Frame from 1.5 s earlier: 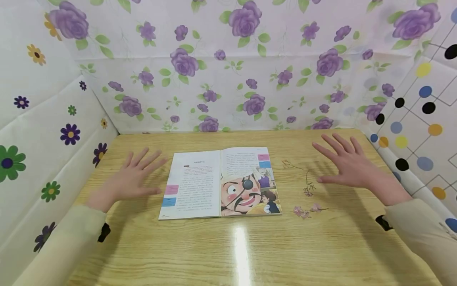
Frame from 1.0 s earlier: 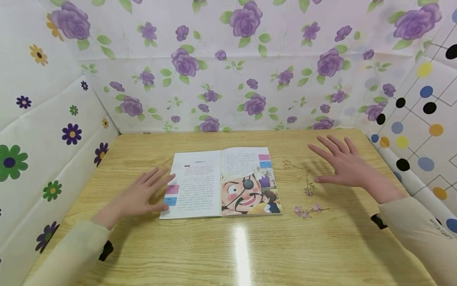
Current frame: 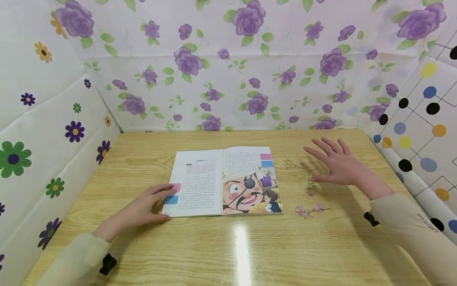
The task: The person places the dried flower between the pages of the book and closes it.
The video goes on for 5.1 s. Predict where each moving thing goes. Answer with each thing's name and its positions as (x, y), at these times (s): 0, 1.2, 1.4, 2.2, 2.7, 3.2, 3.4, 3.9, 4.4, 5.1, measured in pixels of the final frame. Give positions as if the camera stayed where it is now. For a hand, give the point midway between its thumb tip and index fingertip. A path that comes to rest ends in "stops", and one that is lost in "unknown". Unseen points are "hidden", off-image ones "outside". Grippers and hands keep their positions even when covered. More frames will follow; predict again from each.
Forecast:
dried sprig with small orange buds: (293, 164) (293, 164) (293, 164) (293, 164) (292, 167) (292, 167) (292, 167) (292, 167) (291, 166) (288, 156)
right hand: (303, 163) (296, 164) (296, 164) (299, 168) (298, 166) (299, 166) (299, 166) (299, 165) (299, 164) (296, 155)

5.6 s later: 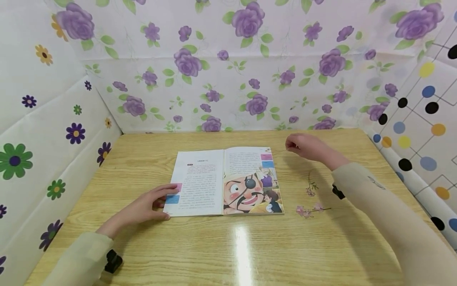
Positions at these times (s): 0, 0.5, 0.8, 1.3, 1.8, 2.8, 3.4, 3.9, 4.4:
dried sprig with small orange buds: (273, 150) (256, 154) (246, 159) (240, 166) (238, 171) (238, 174) stops
right hand: (284, 149) (267, 151) (259, 155) (252, 162) (250, 165) (250, 170) (249, 171) (249, 168) (254, 174)

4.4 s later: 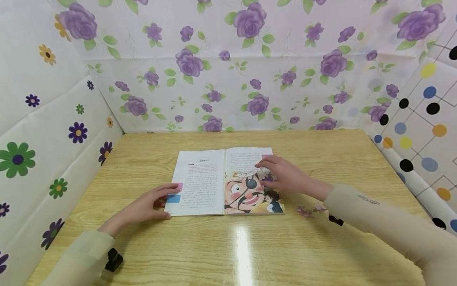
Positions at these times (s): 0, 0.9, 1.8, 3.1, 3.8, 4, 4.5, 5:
book page with a cartoon pirate illustration: (252, 180) (252, 180) (252, 180) (251, 175) (232, 171) (222, 172) (206, 178) (199, 180)
right hand: (255, 174) (260, 200) (268, 198) (265, 155) (234, 136) (220, 135) (193, 145) (180, 157)

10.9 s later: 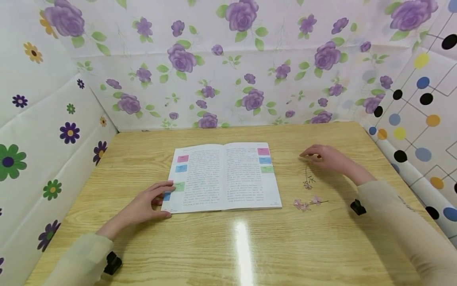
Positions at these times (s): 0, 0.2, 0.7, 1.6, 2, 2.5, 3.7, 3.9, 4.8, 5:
dried purple flower sprig with green leaves: (308, 179) (308, 179) (308, 179) (306, 178) (306, 178) (301, 174) (270, 157) (261, 155) (241, 170) (240, 174)
right hand: (301, 158) (301, 160) (303, 164) (304, 165) (304, 165) (302, 162) (274, 144) (267, 145) (250, 159) (248, 161)

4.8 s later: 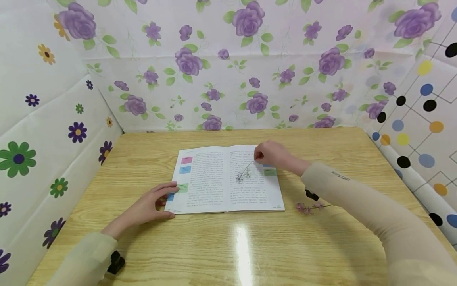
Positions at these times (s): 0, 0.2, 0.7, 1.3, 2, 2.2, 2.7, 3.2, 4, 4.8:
dried purple flower sprig with green leaves: (245, 172) (244, 176) (246, 185) (247, 186) (245, 185) stops
right hand: (253, 161) (252, 163) (249, 171) (248, 171) (248, 170) (247, 169) (247, 169) (248, 169) (256, 182) (258, 200)

